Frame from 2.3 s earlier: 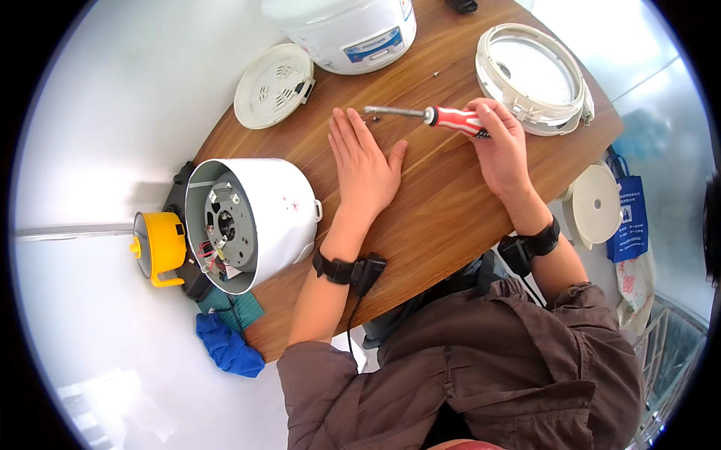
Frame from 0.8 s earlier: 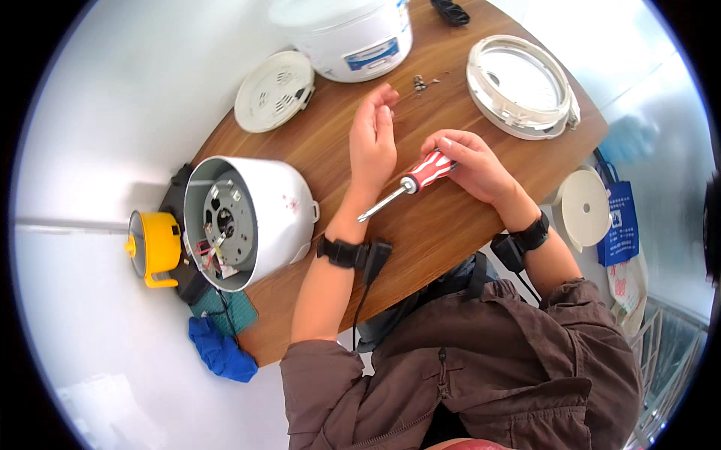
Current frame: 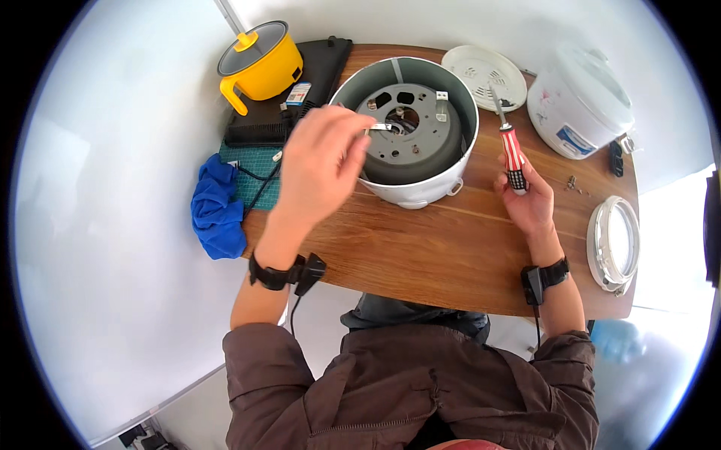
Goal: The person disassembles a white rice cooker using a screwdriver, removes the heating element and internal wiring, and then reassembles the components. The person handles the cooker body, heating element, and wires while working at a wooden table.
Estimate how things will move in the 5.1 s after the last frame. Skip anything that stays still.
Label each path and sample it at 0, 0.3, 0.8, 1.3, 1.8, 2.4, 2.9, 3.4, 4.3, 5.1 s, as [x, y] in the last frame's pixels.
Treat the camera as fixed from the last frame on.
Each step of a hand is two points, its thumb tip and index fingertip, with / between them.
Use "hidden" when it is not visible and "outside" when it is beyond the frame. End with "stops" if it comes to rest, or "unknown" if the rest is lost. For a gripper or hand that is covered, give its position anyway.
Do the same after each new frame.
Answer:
red and white flag-pattern screwdriver: [509, 138] [498, 146] [492, 150] [490, 148] [492, 149] [499, 168] [476, 186] stops
white rice cooker body: [406, 132] [406, 132] [406, 132] [406, 132] [406, 132] [408, 131] [415, 130] [418, 130] [424, 131] [424, 131]
round heating element with switch lever and red wires: [401, 120] [401, 120] [399, 123] [397, 123] [393, 124] [410, 124] [421, 124] [409, 124] [408, 120] [418, 118]
left hand: [359, 138]/[368, 124] [342, 140]/[348, 112] [331, 126]/[334, 116] [354, 122]/[357, 109] [298, 99]/[304, 87] [324, 141]/[326, 116] [340, 141]/[335, 119] [344, 148]/[336, 125] [328, 135]/[330, 115] [347, 153]/[343, 131]
right hand: [529, 163]/[508, 147] [515, 168]/[497, 149] [512, 168]/[492, 153] [511, 168]/[492, 155] [510, 169]/[494, 154] [501, 187]/[506, 160] [515, 126]/[512, 104] [389, 132]/[379, 119] [405, 121]/[390, 115] [412, 120]/[397, 111]

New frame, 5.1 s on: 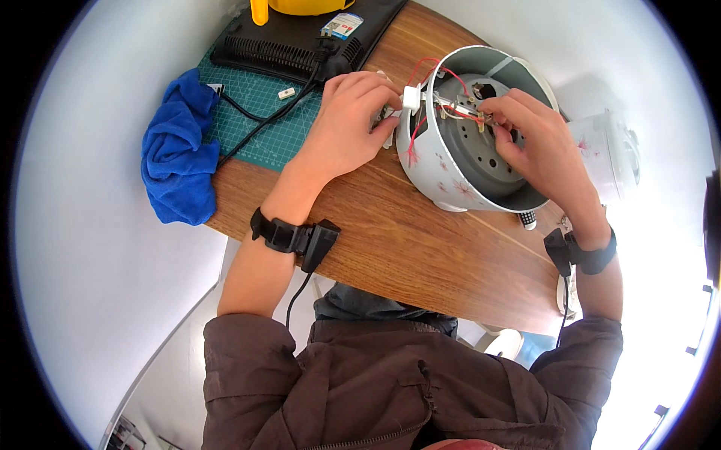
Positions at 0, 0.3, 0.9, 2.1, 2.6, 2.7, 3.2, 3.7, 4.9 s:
white control panel with circuit board and wires: [388, 124] [385, 124] [380, 123] hidden hidden hidden [360, 140] [346, 61] [441, 47]
round heating element with switch lever and red wires: [479, 116] [474, 113] [466, 117] [437, 108] [437, 110] [437, 110] [447, 116] [446, 113] [479, 128]
left hand: [390, 121]/[399, 94] [394, 116]/[399, 96] [382, 105]/[388, 94] [406, 73]/[407, 67] [393, 88]/[395, 72] [399, 92]/[407, 64] [376, 74]/[375, 67] [362, 1]/outside [432, 18]/[441, 19]
right hand: [501, 127]/[492, 111] [495, 126]/[483, 111] [462, 122]/[456, 103] [462, 120]/[456, 114] [464, 121]/[461, 118] [463, 120]/[460, 117] [476, 124]/[473, 121] [481, 126]/[480, 123] [492, 128]/[492, 116]

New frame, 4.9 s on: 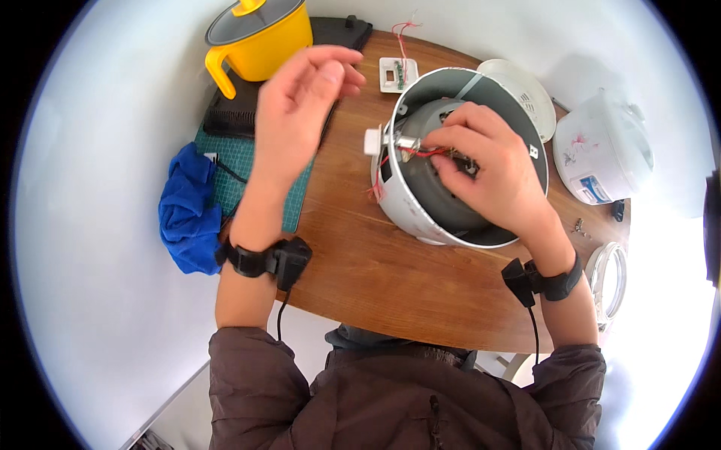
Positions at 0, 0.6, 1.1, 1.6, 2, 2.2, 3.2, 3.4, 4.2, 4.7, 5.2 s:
round heating element with switch lever and red wires: [445, 154] [456, 159] [463, 155] [478, 156] [477, 163] [476, 155] [471, 157] [468, 154] [472, 154] stops
left hand: [338, 67]/[358, 59] [377, 133]/[385, 114] [382, 142]/[389, 114] [396, 160]/[399, 129] [397, 160]/[403, 138] [398, 159]/[413, 141] [390, 160]/[404, 137] [391, 161]/[403, 135] [389, 162]/[406, 137] [377, 163]/[403, 137] [380, 159]/[397, 132]
right hand: [445, 156]/[438, 144] [466, 173]/[459, 146] [484, 159]/[468, 142] [500, 158]/[482, 141] [496, 159]/[485, 154] [493, 159]/[483, 157] [477, 164]/[478, 157] [482, 157]/[478, 150] [488, 158]/[481, 155] [475, 137]/[455, 129] [498, 157]/[483, 150]

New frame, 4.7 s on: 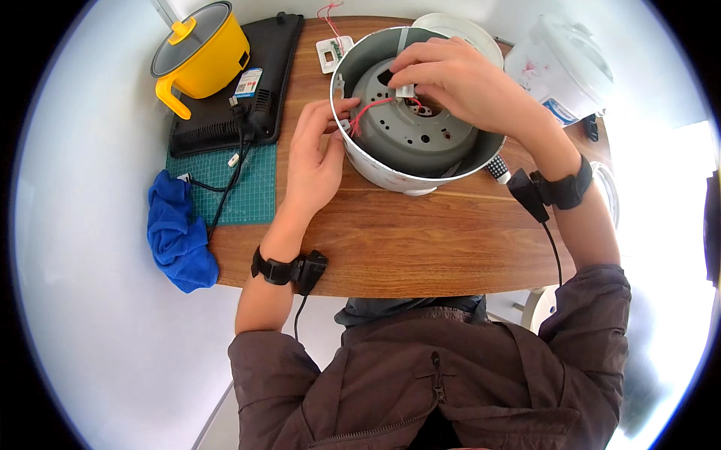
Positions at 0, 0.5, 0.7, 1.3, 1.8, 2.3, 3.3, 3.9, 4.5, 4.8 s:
white rice cooker body: [417, 110] [417, 110] [418, 111] [415, 111] [425, 105] [446, 100] [454, 50] [427, 57] [394, 93] [405, 101]
round heating element with switch lever and red wires: [421, 103] [423, 102] [422, 101] [423, 100] [435, 99] [467, 138] stops
left hand: [337, 135]/[355, 104] [339, 131]/[348, 101] [326, 127]/[321, 92] [410, 192]/[398, 165] [428, 190]/[417, 176] [443, 201]/[434, 185] [370, 116]/[338, 42] [322, 71]/[351, 42] unknown
right hand: [422, 85]/[400, 82] [449, 98]/[432, 94] [442, 102]/[429, 93] [439, 96]/[429, 90] [437, 101]/[435, 98] [513, 63]/[517, 62] [577, 102]/[558, 80] [529, 121]/[506, 81] [451, 202]/[470, 127] [448, 190]/[454, 157]

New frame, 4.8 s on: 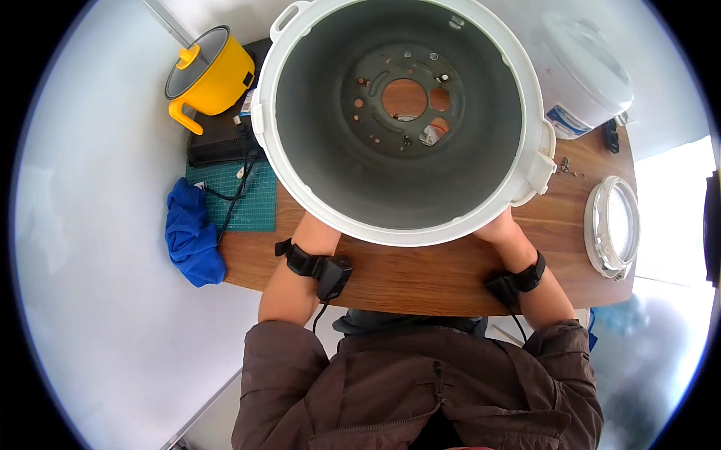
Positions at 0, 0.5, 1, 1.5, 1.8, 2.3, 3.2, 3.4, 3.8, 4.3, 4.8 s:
white rice cooker body: [400, 116] [425, 119] [419, 122] [420, 120] [421, 118] [421, 116] [427, 100] [425, 101] [303, 71] [286, 70] [319, 69]
round heating element with switch lever and red wires: [430, 134] [430, 134] [430, 134] [430, 134] [430, 134] [430, 134] [430, 134] [430, 134] [430, 134] [430, 134] [408, 146]

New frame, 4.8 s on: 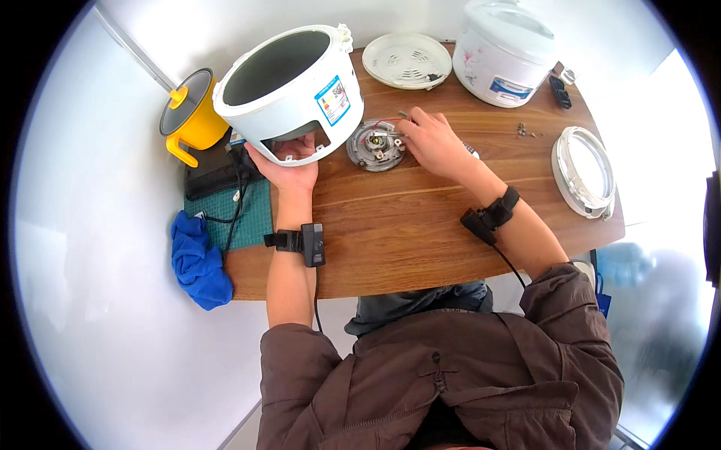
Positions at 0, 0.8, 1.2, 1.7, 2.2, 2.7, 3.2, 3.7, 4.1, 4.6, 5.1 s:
red and white flag-pattern screwdriver: [437, 134] [437, 134] [437, 134] [437, 134] [437, 134] [437, 134] [437, 134] [437, 134] [437, 134] [466, 153] [475, 121]
white rice cooker body: [291, 96] [302, 101] [319, 106] [317, 103] [322, 118] [327, 124] [345, 121] [365, 126] [374, 126] [379, 126] [374, 130]
round heating element with switch lever and red wires: [376, 145] [450, 92] [460, 113] [457, 116] [464, 117] [464, 117] [464, 117] [464, 117] [464, 117] hidden hidden
left hand: [243, 143]/[266, 112] [255, 139]/[281, 116] [268, 136]/[295, 120] [264, 133]/[290, 114] [266, 146]/[294, 130] [282, 156]/[295, 144] [292, 153]/[299, 153] [307, 141]/[304, 136] [315, 145]/[315, 140] stops
right hand: [408, 139]/[400, 128] [483, 102]/[484, 92] [488, 123]/[489, 112] [475, 130]/[477, 114] [462, 134]/[468, 113] [414, 172]/[418, 124] [417, 172]/[426, 122] [435, 169]/[436, 127] [470, 141]/[466, 123] [463, 158]/[460, 135] [484, 138]/[483, 115]

